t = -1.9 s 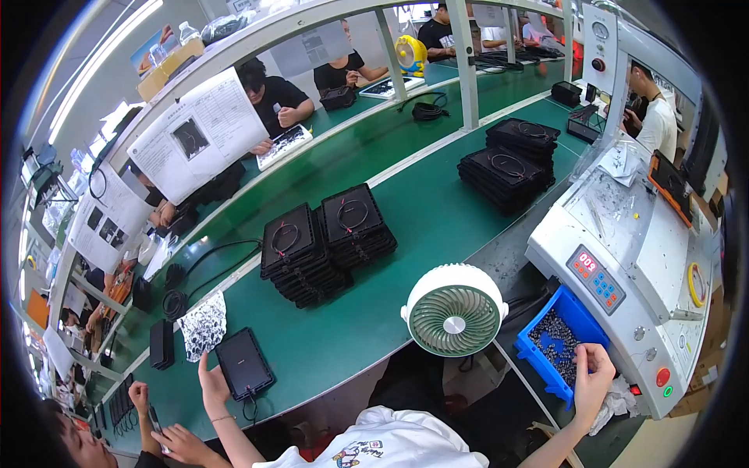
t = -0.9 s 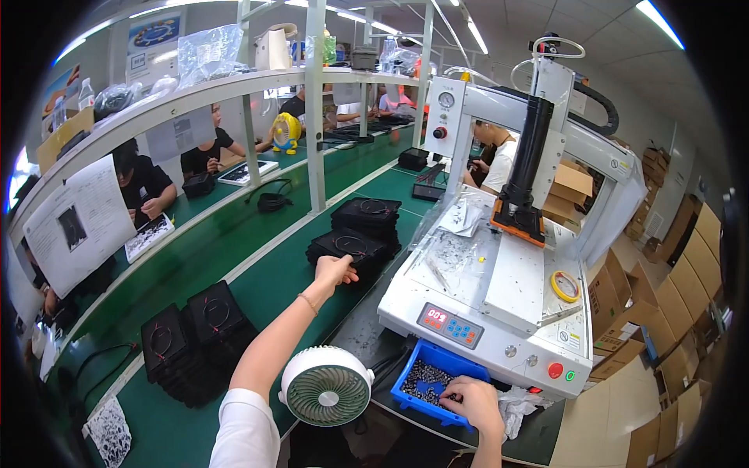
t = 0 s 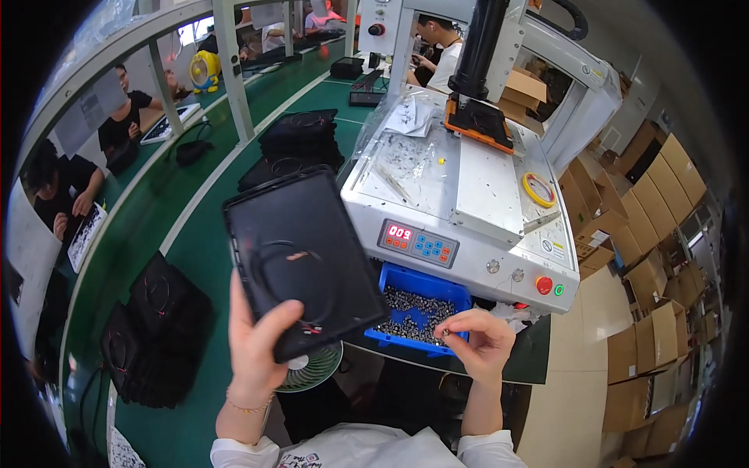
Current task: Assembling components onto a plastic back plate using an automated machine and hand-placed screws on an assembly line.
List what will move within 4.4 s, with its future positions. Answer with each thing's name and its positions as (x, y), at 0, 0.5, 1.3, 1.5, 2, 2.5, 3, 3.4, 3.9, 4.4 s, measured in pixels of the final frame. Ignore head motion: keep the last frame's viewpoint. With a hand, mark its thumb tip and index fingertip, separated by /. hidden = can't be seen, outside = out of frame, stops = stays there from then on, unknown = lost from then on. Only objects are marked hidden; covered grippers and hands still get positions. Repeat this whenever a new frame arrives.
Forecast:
black plastic back plate with cable: (304, 260) (345, 293) (353, 299) (357, 301) (361, 305) (365, 305) (324, 291) (154, 286) stops
small metal screw fitting: (445, 333) (379, 362) (379, 368) (382, 370) (390, 371) (393, 373) (361, 362) hidden hidden hidden
left hand: (292, 304)/(270, 250) (354, 334)/(322, 279) (361, 334)/(339, 288) (360, 332)/(341, 290) (363, 332)/(345, 293) (367, 334)/(348, 293) (321, 319)/(301, 276) (151, 294)/(141, 279) (137, 275)/(127, 276) (286, 182)/(289, 206)
right hand: (440, 335)/(447, 325) (379, 370)/(385, 359) (390, 367)/(389, 364) (388, 369)/(386, 366) (392, 374)/(393, 364) (390, 374)/(392, 367) (413, 380)/(447, 345) (431, 346)/(437, 331) (441, 341)/(444, 331) (426, 333)/(424, 322)

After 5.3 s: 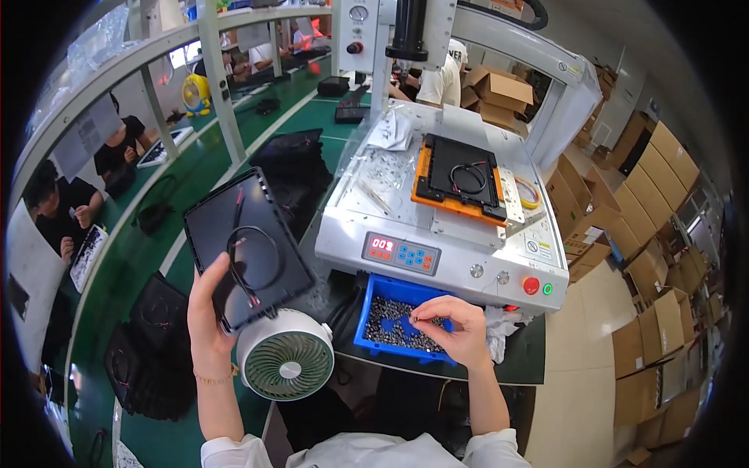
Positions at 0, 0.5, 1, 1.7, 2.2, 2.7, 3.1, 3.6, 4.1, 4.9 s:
black plastic back plate with cable: (249, 249) (312, 296) (306, 302) (316, 303) (354, 300) (552, 242) (578, 257) (479, 174) (465, 168) (460, 171)
black plastic back plate with cable: (462, 172) (462, 172) (462, 172) (462, 172) (462, 172) (462, 170) (463, 171) (395, 151) (307, 187) (347, 234)
small metal screw fitting: (413, 319) (407, 355) (355, 367) (363, 367) hidden hidden hidden hidden hidden hidden
left hand: (221, 259)/(227, 241) (314, 310)/(291, 274) (319, 316)/(296, 280) (323, 314)/(304, 282) (372, 330)/(351, 277) (465, 166)/(424, 156) (496, 183)/(436, 139) (440, 146)/(367, 125) (335, 192)/(278, 163) (373, 251)/(317, 182)
right hand: (416, 324)/(417, 316) (409, 354)/(412, 343) (359, 375)/(359, 361) (366, 374)/(371, 358) (369, 369)/(375, 271) (532, 289)/(560, 213) (560, 285)/(588, 232) (461, 196)/(495, 166) (435, 174)/(489, 165) (452, 159)/(469, 165)

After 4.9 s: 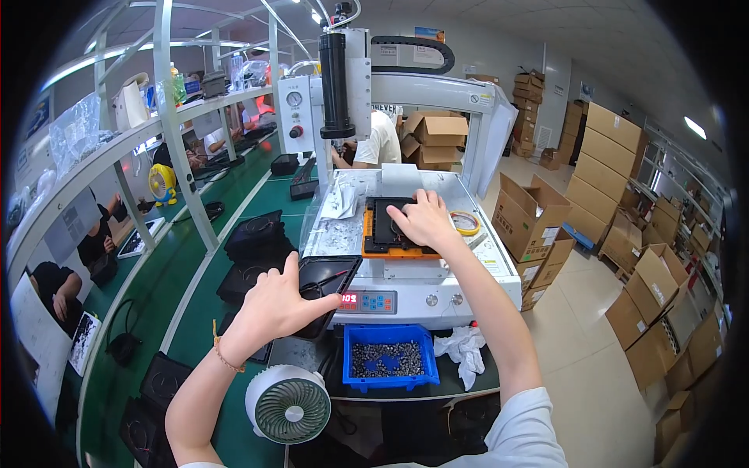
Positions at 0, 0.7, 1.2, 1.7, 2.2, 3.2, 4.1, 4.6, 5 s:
black plastic back plate with cable: (399, 222) (389, 207) stops
black plastic back plate with cable: (316, 292) (346, 324) (392, 351) (414, 408) (412, 408) (304, 354) (300, 364) (309, 368) (313, 372)
left hand: (338, 301)/(286, 257) (354, 348)/(307, 288) (398, 387)/(363, 313) (338, 378)/(399, 387) (358, 399)/(417, 409) (331, 387)/(333, 325) (297, 399)/(324, 326) (307, 399)/(334, 330) (312, 402)/(336, 332)
right hand: (392, 213)/(409, 214) (506, 312)/(507, 296) (461, 328)/(442, 315) (459, 349)/(433, 346) (432, 399)/(426, 392) (390, 409)/(382, 387) (370, 403)/(376, 402) (371, 405)/(369, 401) (373, 404)/(365, 393)

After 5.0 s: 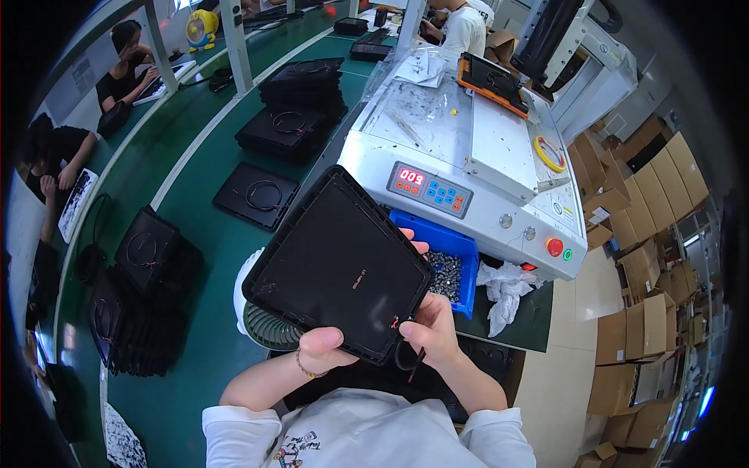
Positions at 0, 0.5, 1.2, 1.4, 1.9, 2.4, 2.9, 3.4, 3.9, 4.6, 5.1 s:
black plastic back plate with cable: (256, 195) (256, 195) (256, 195) (256, 195) (256, 195) (256, 195) (269, 183) (267, 182) (213, 188) (373, 232) (373, 243)
black plastic back plate with cable: (339, 266) (333, 261) (124, 418) (160, 455) outside outside hidden hidden hidden hidden hidden
small metal screw fitting: hidden hidden hidden hidden hidden hidden hidden hidden (446, 264) (404, 319) (400, 323)
left hand: (341, 329)/(391, 218) (314, 311)/(380, 211) (110, 402)/(118, 374) (140, 455)/(148, 432) (136, 450)/(149, 442) (235, 214)/(238, 217) (242, 176)/(241, 177) (258, 191)/(254, 187) (187, 206)/(200, 190) (369, 256)/(339, 218) (377, 263)/(349, 225)
right hand: (398, 326)/(392, 308) (399, 326)/(400, 315) (505, 251)/(497, 253) (475, 250)/(470, 255) (455, 268)/(452, 263) (432, 292)/(429, 281) (431, 287)/(431, 281) (427, 282)/(428, 275) (454, 265)/(454, 252) (413, 324)/(412, 317) (406, 329)/(404, 319)

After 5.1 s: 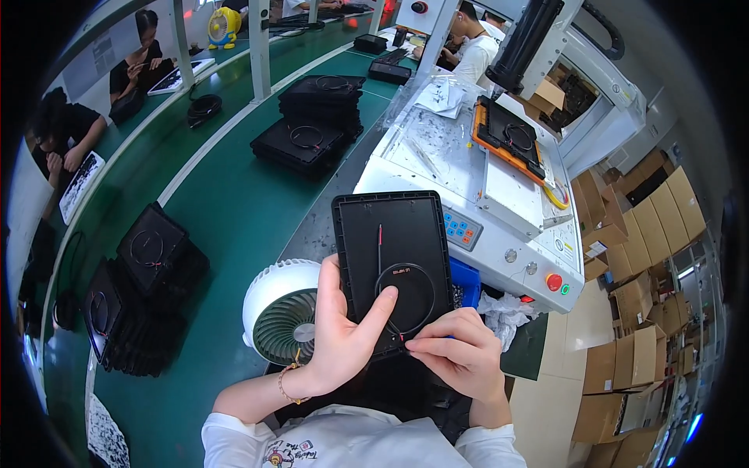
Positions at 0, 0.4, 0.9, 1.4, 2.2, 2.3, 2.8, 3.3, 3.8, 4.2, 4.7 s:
black plastic back plate with cable: (510, 132) (510, 132) (510, 132) (510, 132) (510, 132) (510, 132) (510, 132) (510, 132) (510, 132) (516, 153) (514, 134)
black plastic back plate with cable: (392, 271) (394, 276) (395, 278) (392, 279) (389, 282) (390, 283) (382, 279) (379, 280) (582, 226) (624, 280) (583, 202)
right hand: (412, 353)/(413, 344) (417, 360)/(417, 349) (413, 363)/(419, 347) (410, 360)/(418, 347) (408, 359)/(415, 349) (406, 360)/(413, 348) (406, 356)/(413, 345) (408, 341)/(442, 240) (551, 278)/(592, 211) (596, 301)/(631, 271) (549, 214)/(587, 198)

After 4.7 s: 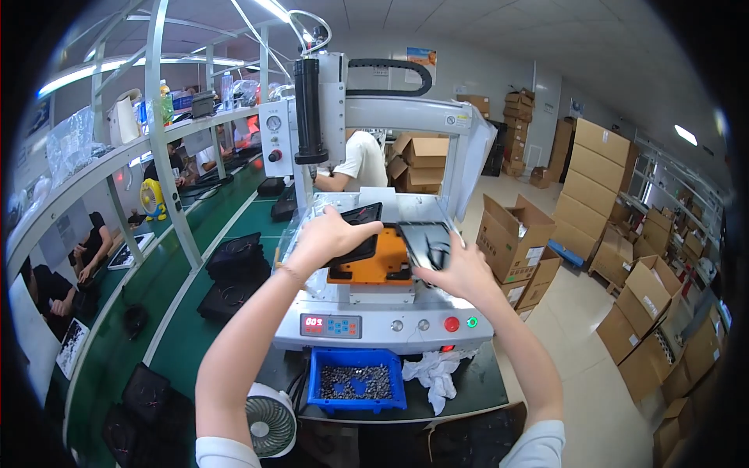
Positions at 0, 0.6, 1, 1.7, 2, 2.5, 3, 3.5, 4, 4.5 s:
black plastic back plate with cable: (352, 234) (248, 305) (270, 332) (305, 365) (340, 380) (344, 429) (353, 431) (257, 380) (263, 391) (267, 397)
black plastic back plate with cable: (428, 249) (367, 244) (360, 235) stops
left hand: (377, 228)/(322, 215) (270, 316)/(219, 269) (283, 355)/(236, 295) (320, 394)/(274, 321) (347, 419)/(308, 339) (280, 387)/(336, 392) (321, 407)/(387, 416) (216, 384)/(277, 348) (226, 397)/(272, 349) (233, 416)/(282, 357)
right hand: (416, 274)/(455, 235) (338, 255)/(387, 231) (446, 267)/(447, 239) (468, 337)/(471, 313) (413, 353)/(389, 345) (410, 378)/(381, 371) (379, 419)/(374, 412) (393, 458)/(395, 440) (343, 440)/(339, 433) (336, 435)/(342, 437)

